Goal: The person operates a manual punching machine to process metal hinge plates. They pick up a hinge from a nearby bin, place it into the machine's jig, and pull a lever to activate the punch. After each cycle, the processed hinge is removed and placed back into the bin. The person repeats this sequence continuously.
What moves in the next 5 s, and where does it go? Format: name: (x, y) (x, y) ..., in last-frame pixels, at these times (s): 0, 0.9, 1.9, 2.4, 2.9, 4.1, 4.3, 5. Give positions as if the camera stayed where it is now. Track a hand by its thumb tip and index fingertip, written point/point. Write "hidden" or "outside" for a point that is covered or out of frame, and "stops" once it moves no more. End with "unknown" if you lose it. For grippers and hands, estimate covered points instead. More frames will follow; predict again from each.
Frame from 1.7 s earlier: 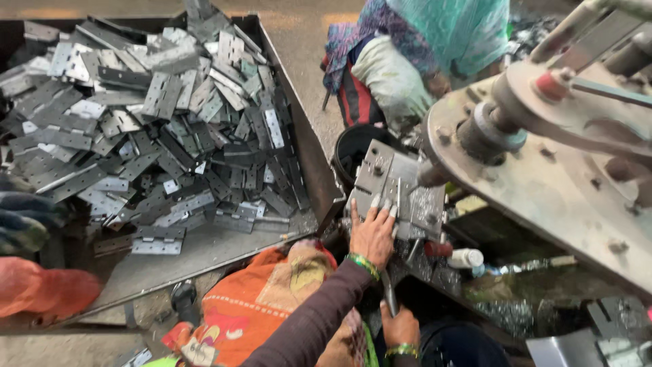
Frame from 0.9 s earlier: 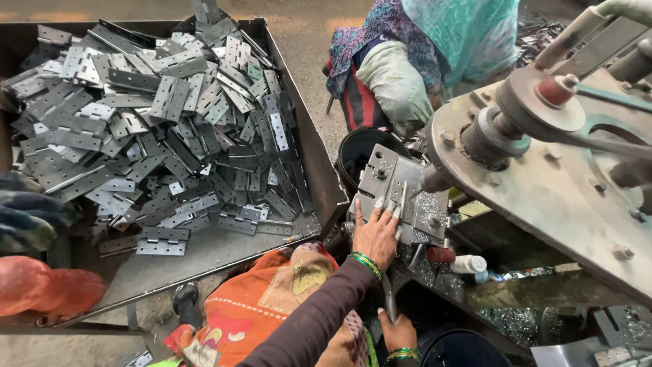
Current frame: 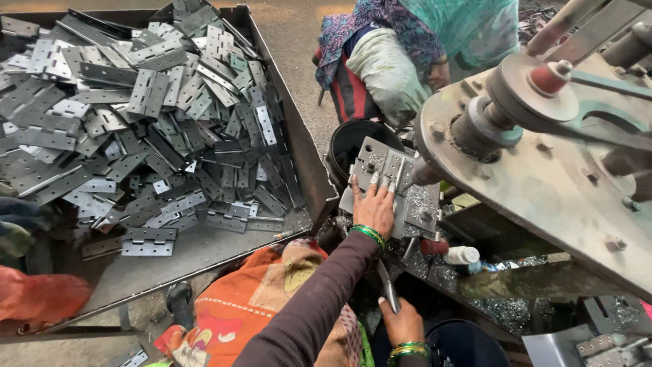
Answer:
left hand: (391, 204)/(389, 188) (388, 212)/(388, 196) (387, 212)/(389, 191) (388, 213)/(389, 190) (383, 204)/(384, 189) (381, 211)/(385, 196) (386, 207)/(387, 186) (227, 231)/(211, 209)
right hand: (380, 299)/(390, 312) (376, 304)/(387, 314) (379, 301)/(389, 314) (375, 303)/(385, 314) (384, 297)/(395, 306) (372, 300)/(385, 314) (379, 305)/(390, 316) (373, 293)/(379, 294)

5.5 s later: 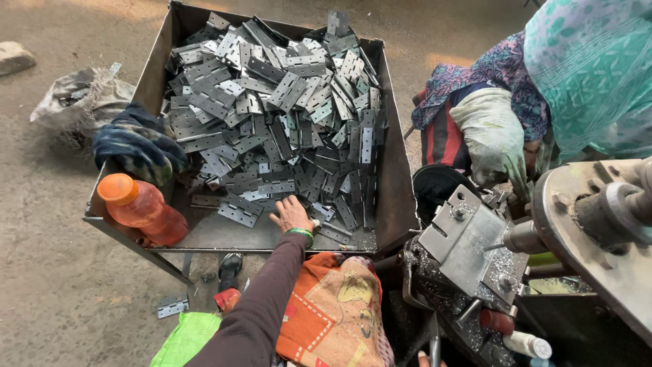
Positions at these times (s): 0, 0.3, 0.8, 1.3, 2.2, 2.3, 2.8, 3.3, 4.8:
steel hinge with holes: (309, 217) (315, 232) (360, 238) (465, 267) (469, 253) (471, 247) (473, 244) stops
left hand: (317, 220)/(293, 197) (311, 234)/(296, 222) (364, 247)/(361, 236) (454, 306)/(463, 285) (454, 274)/(462, 255) (465, 271)/(465, 256) (461, 267)/(464, 255) (459, 270)/(466, 259) (463, 260)/(466, 249)
right hand: (416, 339)/(422, 344) (415, 342)/(421, 346) (417, 352)/(423, 361) (416, 352)/(427, 359) (417, 353)/outside (428, 354)/(432, 366) (426, 351)/(432, 362) (420, 352)/(427, 365) (421, 354)/outside

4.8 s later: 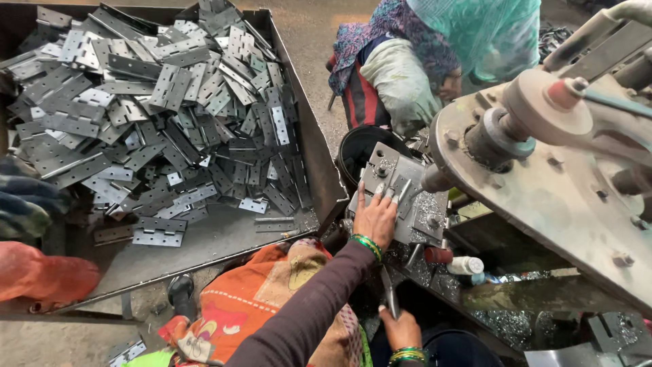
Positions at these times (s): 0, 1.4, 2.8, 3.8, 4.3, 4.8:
steel hinge with holes: (399, 195) (400, 190) (404, 188) (403, 188) (403, 185) (405, 180)
left hand: (391, 214)/(392, 202) (391, 212)/(394, 202) (395, 211)/(396, 201) (392, 212)/(393, 198) (392, 204)/(394, 196) (395, 200)/(397, 192)

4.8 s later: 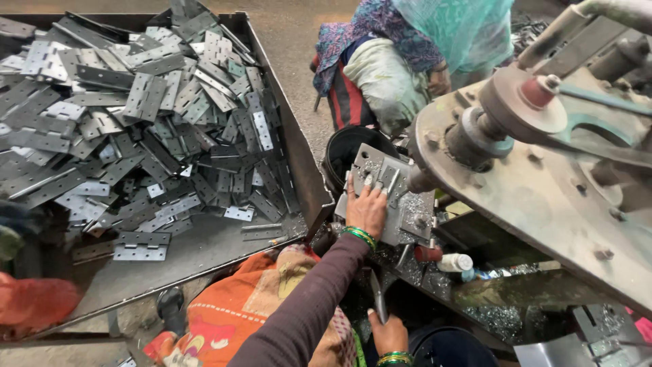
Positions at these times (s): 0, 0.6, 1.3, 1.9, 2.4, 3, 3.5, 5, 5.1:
steel hinge with holes: (390, 181) (389, 180) (390, 179) (390, 180) (389, 181) (391, 180) (390, 179) (388, 210) (387, 210)
left hand: (381, 202)/(382, 194) (380, 201)/(382, 197) (380, 201)/(382, 192) (383, 208)/(384, 194) (383, 208)/(384, 194) (384, 209)/(384, 194) (385, 205)/(386, 192) (404, 238)/(395, 217) (403, 248)/(401, 223)

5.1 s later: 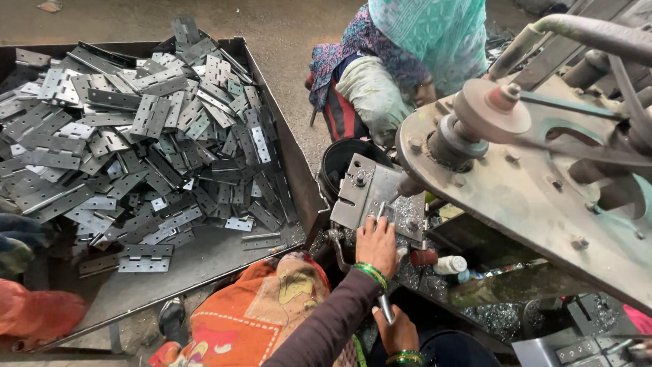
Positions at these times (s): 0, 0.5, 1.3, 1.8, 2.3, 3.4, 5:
steel hinge with holes: (380, 213) (377, 213) (375, 210) (378, 204) (379, 202) (380, 194) (381, 186)
left hand: (397, 248)/(393, 225) (380, 242)/(374, 222) (371, 236)/(372, 217) (374, 226)/(375, 218) (370, 222)/(372, 212) (372, 220)/(373, 209) (373, 215)/(374, 205)

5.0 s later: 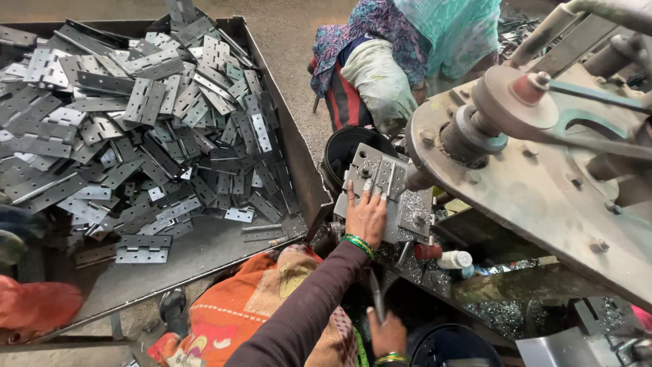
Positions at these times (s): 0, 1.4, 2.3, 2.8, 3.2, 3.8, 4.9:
metal machine lever handle: (376, 297) hidden hidden (348, 322) stops
left hand: (378, 209)/(379, 198) (158, 276)/(173, 260) (195, 282)/(223, 270) (239, 298)/(275, 280) (247, 306)/(279, 284) (256, 317)/(288, 304) (237, 332)/(313, 305)

